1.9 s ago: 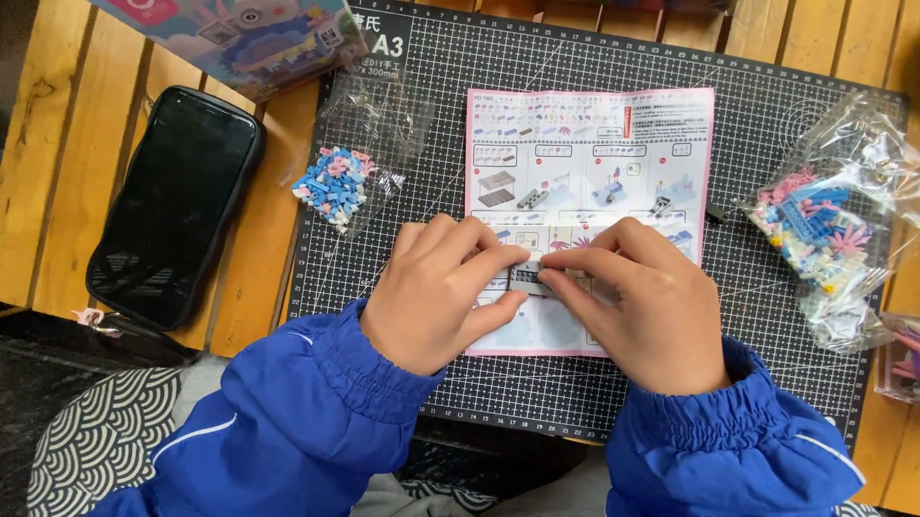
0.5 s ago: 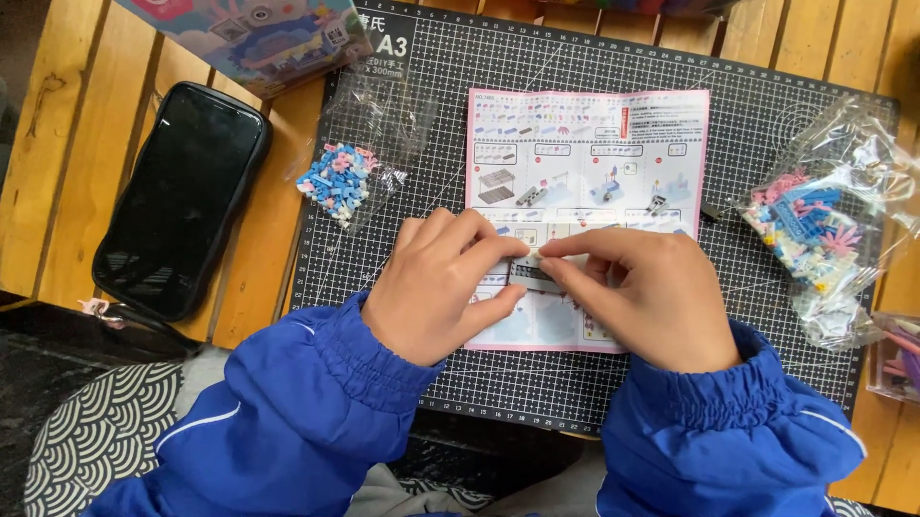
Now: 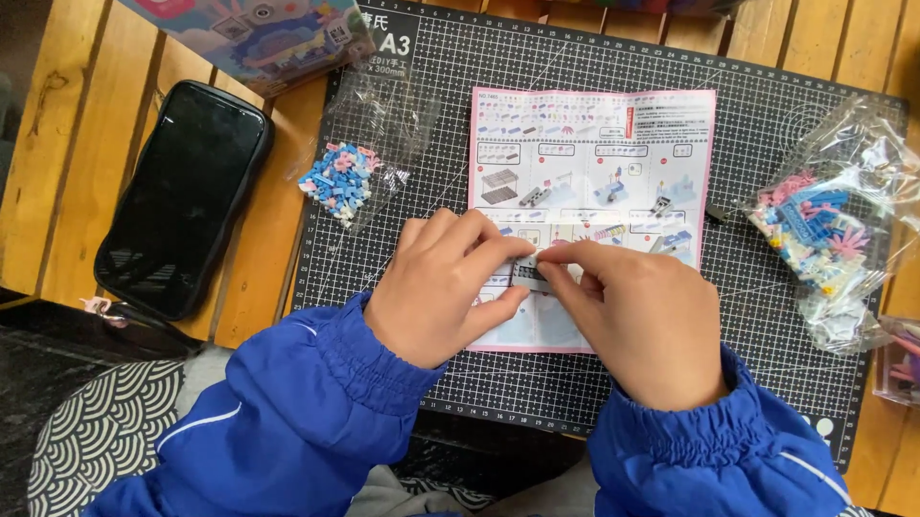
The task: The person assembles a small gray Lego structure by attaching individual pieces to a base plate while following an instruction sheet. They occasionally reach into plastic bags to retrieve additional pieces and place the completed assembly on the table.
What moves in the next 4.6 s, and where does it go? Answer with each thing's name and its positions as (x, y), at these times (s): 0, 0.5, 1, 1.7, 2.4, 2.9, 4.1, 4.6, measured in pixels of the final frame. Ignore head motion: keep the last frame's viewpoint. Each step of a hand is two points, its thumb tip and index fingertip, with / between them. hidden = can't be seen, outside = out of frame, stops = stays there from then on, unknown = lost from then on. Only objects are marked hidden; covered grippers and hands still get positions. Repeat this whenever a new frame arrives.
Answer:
small gray Lego piece: (660, 205) (660, 205) (660, 205) (659, 210) (553, 257) (544, 257) stops
right hand: (549, 270)/(551, 261) (548, 272)/(548, 262) (638, 244)/(637, 226) (676, 207)/(671, 198) (564, 258)/(569, 256) (555, 264)/(549, 256) (559, 263)/(551, 248) (554, 265)/(546, 257)

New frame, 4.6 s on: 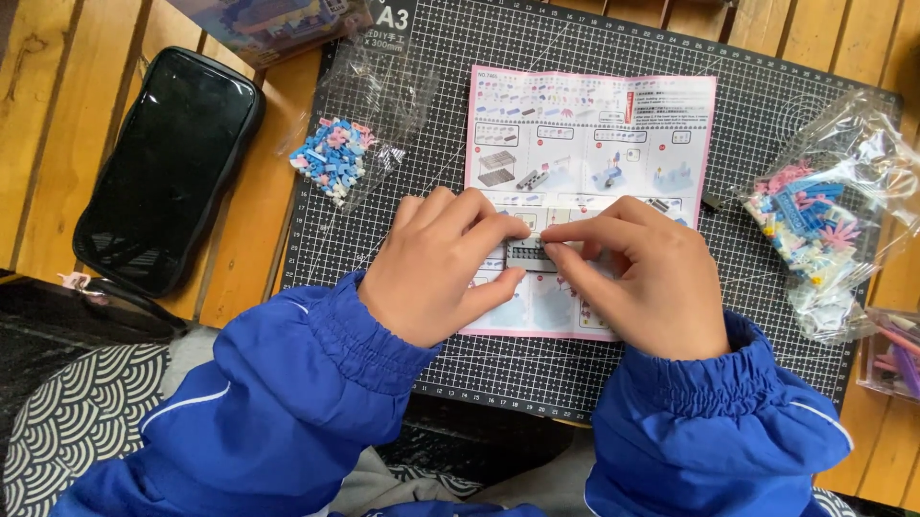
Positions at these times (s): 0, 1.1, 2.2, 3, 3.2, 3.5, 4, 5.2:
small gray Lego piece: hidden hidden hidden (651, 205) (643, 203) (643, 198) (547, 237) (547, 233)
right hand: (554, 248)/(545, 239) (549, 248)/(545, 243) (550, 242)/(545, 246) (678, 207)/(674, 201) (657, 205)/(655, 199) (652, 200)/(656, 199) (559, 236)/(556, 237) (560, 234)/(563, 224)

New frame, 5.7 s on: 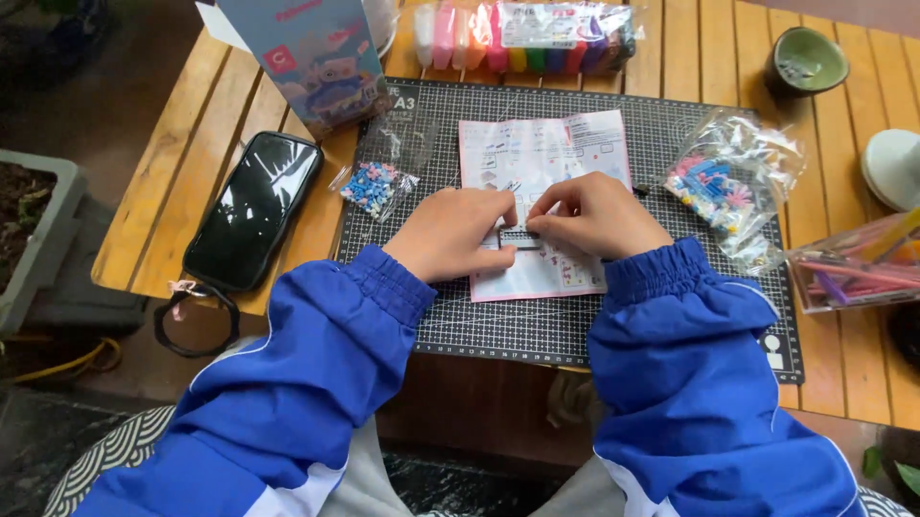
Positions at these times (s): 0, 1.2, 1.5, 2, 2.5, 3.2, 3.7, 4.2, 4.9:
right hand: (535, 223)/(533, 222) (535, 227)/(530, 227) (533, 227)/(531, 227) (601, 191)/(595, 194) (544, 233)/(548, 225) (531, 234)/(528, 224) stops

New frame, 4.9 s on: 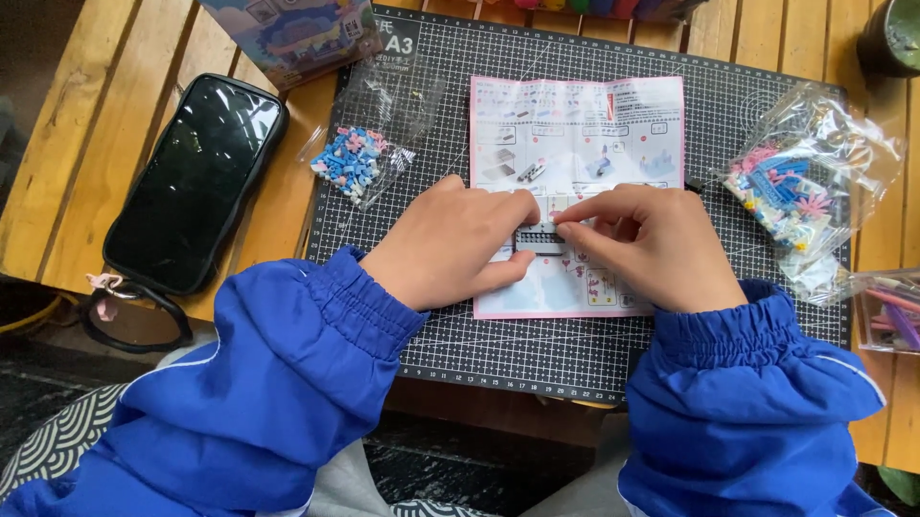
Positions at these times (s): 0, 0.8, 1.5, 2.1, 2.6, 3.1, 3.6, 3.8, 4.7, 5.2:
gray Lego base plate assembly: (539, 240) (535, 238) (551, 234) (563, 238) (527, 237) stops
narrow gray Lego plate: (529, 171) (529, 171) (529, 171) (529, 171) (529, 171) (538, 160) (550, 225) stops
left hand: (532, 253)/(525, 227) (528, 251)/(520, 225) (535, 237)/(535, 221) (547, 242)/(547, 226) (522, 252)/(513, 218) (525, 250)/(513, 219) (524, 250)/(512, 218) (522, 251)/(510, 219) (522, 250)/(509, 221) (520, 250)/(505, 225)
right hand: (564, 232)/(561, 222) (562, 226)/(557, 224) (634, 201)/(630, 182) (549, 255)/(561, 229) (680, 196)/(673, 190) (543, 169)/(549, 160) (556, 228)/(574, 229) (550, 238)/(562, 233) (553, 229)/(549, 220) (552, 229)/(552, 222)

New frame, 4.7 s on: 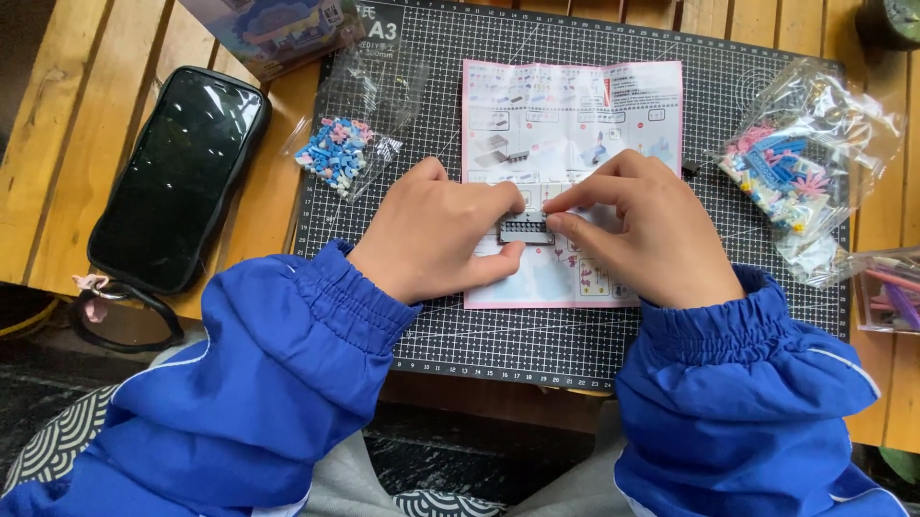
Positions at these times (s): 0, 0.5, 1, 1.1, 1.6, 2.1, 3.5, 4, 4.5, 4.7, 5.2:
gray Lego base plate assembly: (525, 228) (525, 230) (536, 209) (538, 206) (543, 218) (544, 228) (539, 266) (522, 252) stops
left hand: (522, 243)/(508, 214) (521, 243)/(504, 218) (526, 212)/(521, 199) (529, 221)/(526, 192) (537, 234)/(534, 210) (537, 237)/(533, 216) (550, 271)/(557, 232) (534, 275)/(522, 224) (516, 264)/(507, 233) stops
right hand: (553, 221)/(549, 211) (552, 221)/(552, 214) (553, 225)/(556, 207) (554, 223)/(560, 208) (555, 242)/(563, 197) (552, 246)/(561, 217) (548, 266)/(541, 248) (577, 235)/(576, 210) (538, 269)/(540, 239) (548, 270)/(547, 235) (628, 237)/(622, 209)

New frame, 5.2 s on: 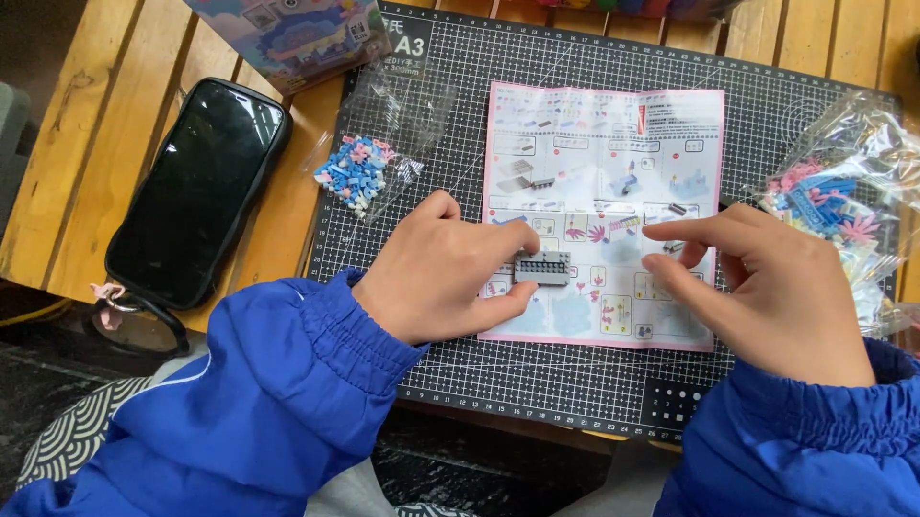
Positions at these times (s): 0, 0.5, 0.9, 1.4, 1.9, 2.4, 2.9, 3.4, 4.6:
narrow gray Lego plate: (542, 182) (542, 182) (542, 182) (542, 182) (542, 182) (542, 182) (542, 182) (542, 182) (563, 244)
left hand: (536, 283)/(527, 249) (535, 286)/(524, 246) (535, 286)/(528, 247) (532, 283)/(526, 246) (531, 280)/(521, 246) (527, 284)/(520, 248) (529, 286)/(520, 247) (531, 290)/(520, 251) (550, 267)/(545, 245)
right hand: (657, 264)/(651, 233) (702, 230)/(692, 215) (708, 230)/(698, 220) (690, 219)/(696, 205) (785, 185)/(770, 182) (776, 195)/(766, 192) (728, 210)/(726, 206) (661, 202)/(658, 187) (568, 253)/(578, 241)

